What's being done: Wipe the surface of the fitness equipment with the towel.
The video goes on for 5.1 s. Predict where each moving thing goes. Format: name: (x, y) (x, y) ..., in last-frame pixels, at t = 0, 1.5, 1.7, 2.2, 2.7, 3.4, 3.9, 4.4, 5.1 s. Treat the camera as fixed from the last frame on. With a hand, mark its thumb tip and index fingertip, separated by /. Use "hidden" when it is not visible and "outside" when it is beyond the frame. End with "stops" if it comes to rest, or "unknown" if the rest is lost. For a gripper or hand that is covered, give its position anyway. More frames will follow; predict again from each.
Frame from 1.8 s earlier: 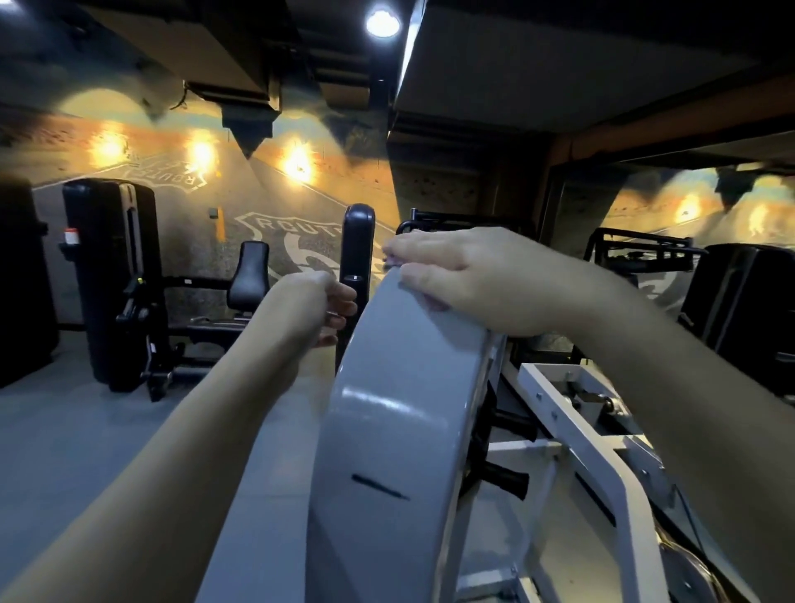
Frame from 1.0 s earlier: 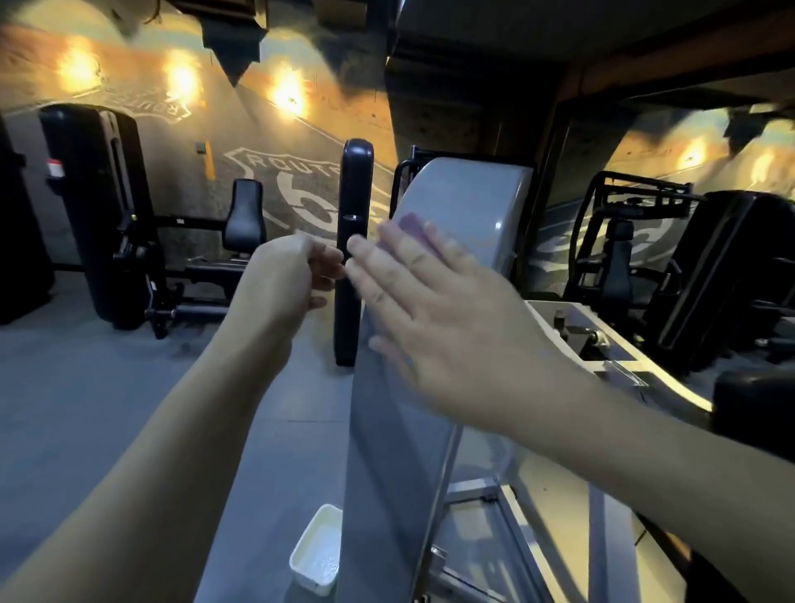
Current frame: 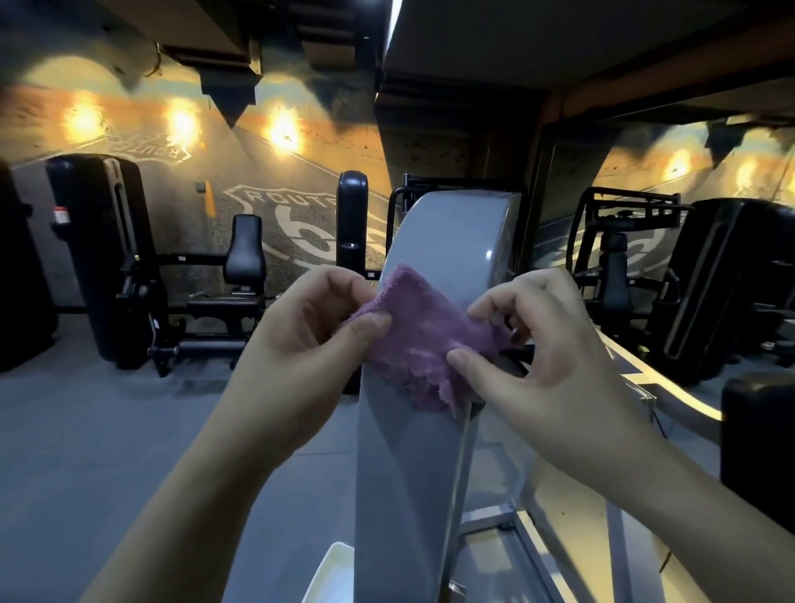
small purple towel: (420, 338) (444, 397) (447, 403) (444, 407) (449, 363) (394, 374) (453, 345) (553, 199) (507, 186)
left hand: (385, 318)/(384, 316) (449, 350)/(442, 338) (441, 354)/(436, 349) (434, 356)/(420, 357) (379, 322)/(414, 301) (396, 322)/(389, 302) (425, 306)/(427, 248) (444, 140)/(445, 152) (476, 177)/(466, 185)
right hand: (453, 354)/(471, 322) (450, 372)/(461, 345) (454, 375)/(473, 355) (462, 370)/(498, 379) (494, 312)/(494, 280) (444, 362)/(449, 345) (496, 336)/(479, 306) (560, 178)/(550, 185) (511, 154)/(502, 172)

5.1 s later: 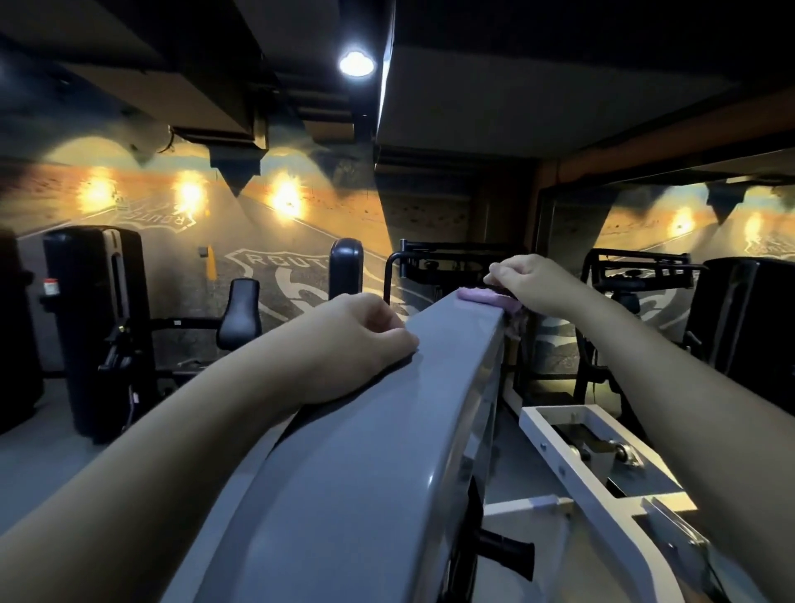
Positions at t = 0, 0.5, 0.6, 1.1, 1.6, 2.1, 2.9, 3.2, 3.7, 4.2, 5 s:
small purple towel: (488, 298) (466, 297) (458, 306) (460, 293) (460, 296) (450, 320) (460, 307) (438, 327) (390, 378) (240, 545) outside
left hand: (424, 329)/(413, 334) (398, 319)/(411, 333) (397, 319)/(412, 334) (385, 315)/(410, 336) (381, 318)/(409, 337) (375, 324)/(400, 336) (369, 325)/(393, 329) (362, 313)/(367, 316) (286, 327)/(316, 353) (245, 394)/(274, 430) (208, 537)/outside
right hand: (489, 262)/(481, 280) (457, 260)/(438, 291) (459, 268)/(431, 296) (448, 262)/(434, 292) (453, 261)/(436, 282) (456, 283)/(419, 301) (461, 268)/(432, 298) (442, 280)/(407, 315) (398, 327)/(348, 358) outside/(228, 517) outside

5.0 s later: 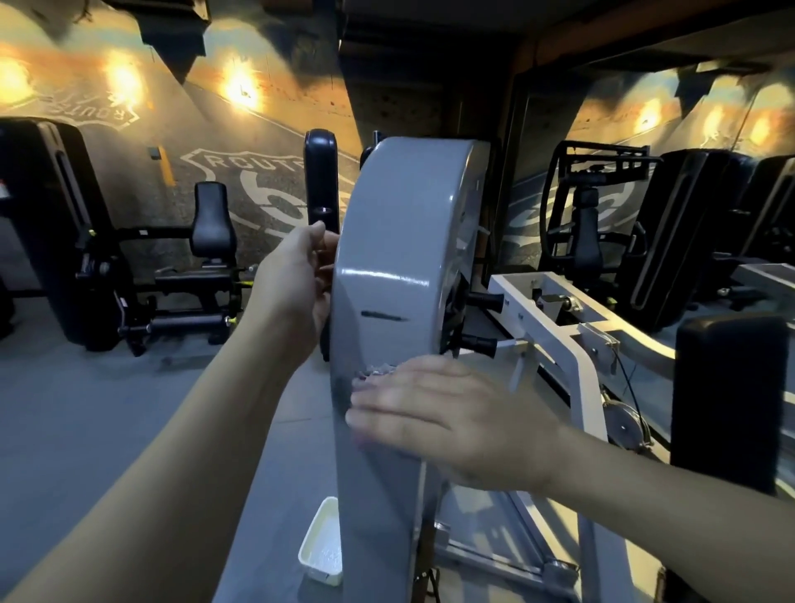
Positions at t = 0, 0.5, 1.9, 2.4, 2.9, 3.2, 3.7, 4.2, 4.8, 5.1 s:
small purple towel: (376, 377) (418, 251) hidden (383, 289) (304, 477) (310, 451) (288, 390) (275, 284) (409, 131) (359, 144)
left hand: (326, 226)/(342, 248) (337, 223)/(360, 240) (303, 239)/(311, 237) (272, 310)/(287, 318) (252, 464)/(283, 422) (291, 420)/(288, 431) (273, 395)/(289, 377) (255, 285)/(267, 267) (278, 280)/(285, 277) (276, 294)/(287, 292)
right hand: (394, 401)/(358, 390) (441, 290)/(411, 258) unknown

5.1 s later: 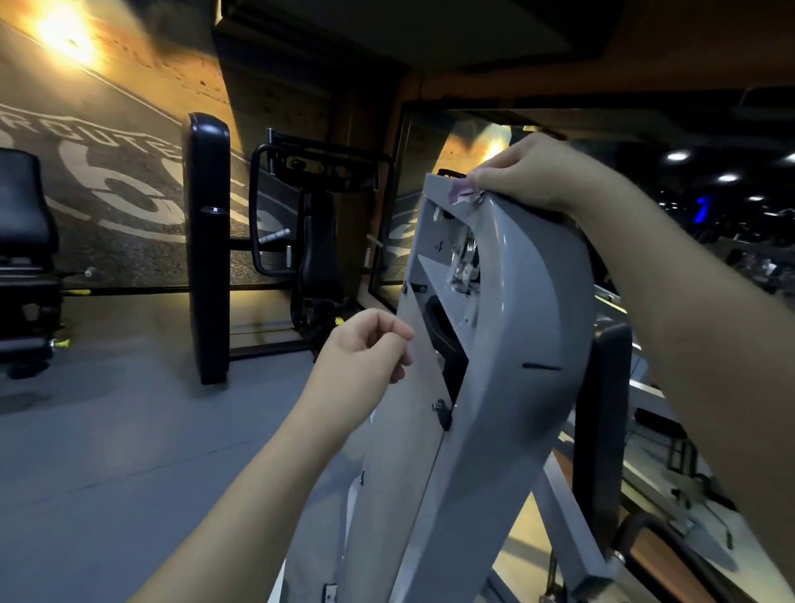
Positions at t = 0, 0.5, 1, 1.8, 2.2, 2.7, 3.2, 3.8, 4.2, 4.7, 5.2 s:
small purple towel: (465, 191) (500, 319) (501, 360) (531, 436) (529, 465) (484, 494) (445, 447) (487, 377) (498, 354) (478, 330) (477, 201)
left hand: (389, 344)/(407, 341) (426, 418)/(448, 412) (411, 461)/(437, 452) (424, 504)/(445, 475) (423, 516)/(451, 481) (407, 527)/(445, 484) (336, 449)/(358, 447) (402, 367)/(430, 346) (419, 330)/(447, 310) (413, 310)/(441, 294) (407, 315)/(437, 304)
right hand: (466, 171)/(465, 181) (514, 326)/(516, 284) (504, 355)/(509, 319) (535, 427)/(534, 410) (534, 465)/(536, 456) (493, 490)/(488, 477) (450, 450)/(458, 437) (483, 371)/(499, 369) (499, 345)/(517, 341) (472, 320)/(492, 326) (472, 192)/(488, 176)

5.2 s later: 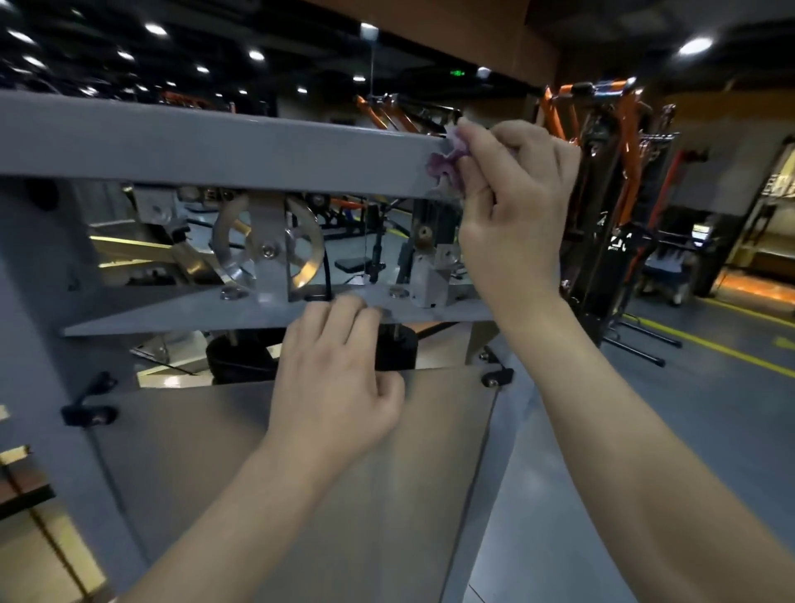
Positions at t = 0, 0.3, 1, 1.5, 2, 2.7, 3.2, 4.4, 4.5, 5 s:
small purple towel: (447, 162) (347, 145) outside outside outside (98, 526) (412, 326) (472, 312) (419, 321) (425, 315)
left hand: (375, 374)/(370, 328) (323, 366)/(337, 336) outside outside outside (74, 466)/(92, 458) (147, 395)/(167, 318) (234, 397)/(238, 322) (241, 402)/(240, 324) (239, 410)/(236, 321)
right hand: (477, 153)/(468, 125) (371, 129)/(360, 108) outside outside outside (61, 532)/(92, 467) (408, 323)/(413, 314) (481, 314)/(470, 334) (426, 329)/(419, 352) (429, 317)/(425, 333)

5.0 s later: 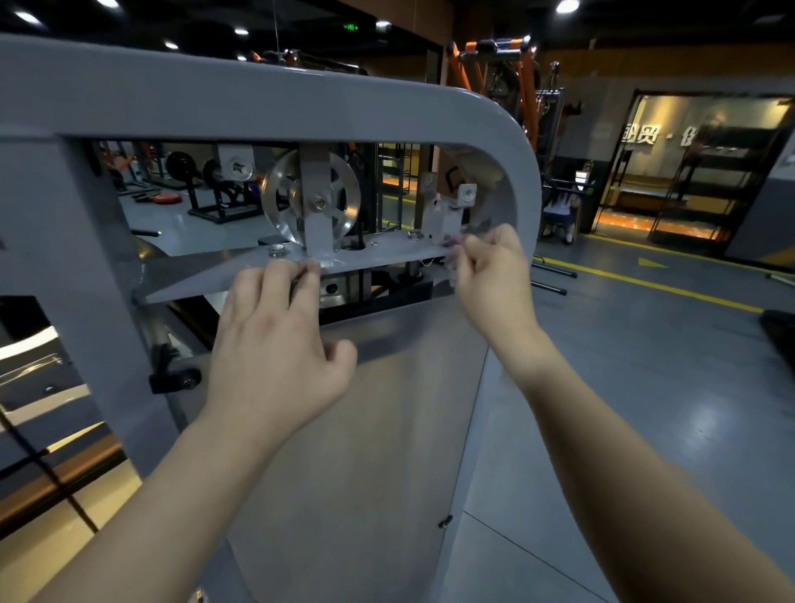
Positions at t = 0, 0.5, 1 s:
small purple towel: (455, 245) (400, 253) (389, 253)
left hand: (337, 340)/(301, 271) (330, 332)/(309, 259) (264, 357)/(250, 290)
right hand: (460, 245)/(455, 261) (409, 248)/(404, 254) (399, 249)/(386, 256)

